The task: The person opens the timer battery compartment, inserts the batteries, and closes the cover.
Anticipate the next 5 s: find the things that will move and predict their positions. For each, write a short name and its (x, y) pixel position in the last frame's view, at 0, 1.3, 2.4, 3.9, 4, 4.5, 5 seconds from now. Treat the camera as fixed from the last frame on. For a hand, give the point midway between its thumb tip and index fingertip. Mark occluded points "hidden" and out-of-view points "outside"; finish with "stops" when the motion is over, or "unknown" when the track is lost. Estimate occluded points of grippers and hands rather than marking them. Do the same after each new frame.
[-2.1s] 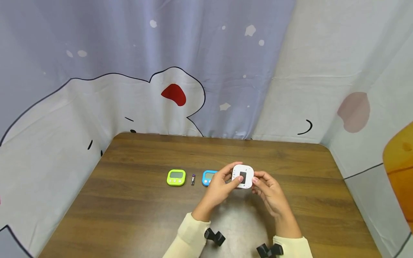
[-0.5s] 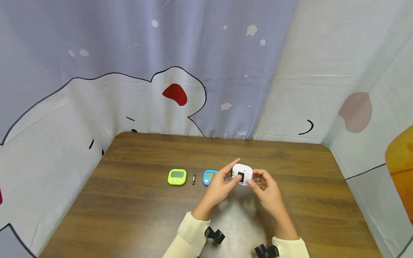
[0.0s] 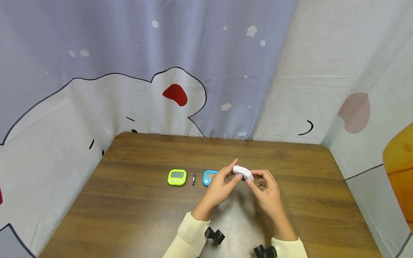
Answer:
white digital timer: (243, 173) (250, 176) (249, 182) stops
left hand: (237, 166) (243, 175) (243, 180) (229, 176) (226, 175) (213, 175) (212, 176)

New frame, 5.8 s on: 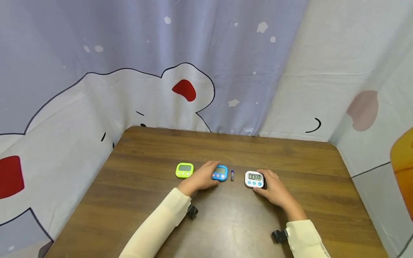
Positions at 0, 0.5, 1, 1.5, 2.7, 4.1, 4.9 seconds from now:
blue digital timer: (220, 173) (220, 172) (220, 172) (220, 170) (229, 166) (237, 168) (237, 168)
left hand: (218, 170) (217, 170) (217, 170) (218, 169) (230, 164) (234, 167) (235, 165)
right hand: (253, 178) (253, 178) (253, 178) (253, 177) (234, 172) (240, 168) (241, 167)

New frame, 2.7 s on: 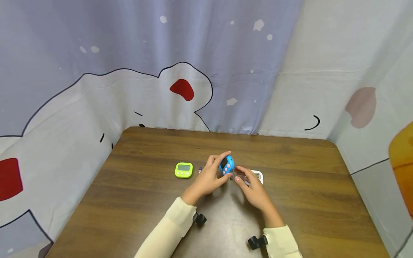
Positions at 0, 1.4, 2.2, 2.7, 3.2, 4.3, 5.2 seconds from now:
blue digital timer: (226, 165) (234, 168) (235, 168) (234, 168) (234, 168) (236, 167) (237, 166)
right hand: (233, 171) (239, 167) (240, 166) (240, 167) (239, 167) (243, 165) (244, 165)

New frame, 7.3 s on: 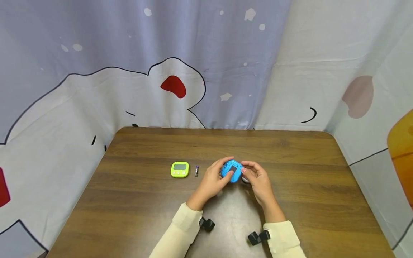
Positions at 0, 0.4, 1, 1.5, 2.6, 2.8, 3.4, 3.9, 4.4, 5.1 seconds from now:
right hand: (239, 165) (240, 164) (237, 165) (237, 164) (235, 170) (236, 173) stops

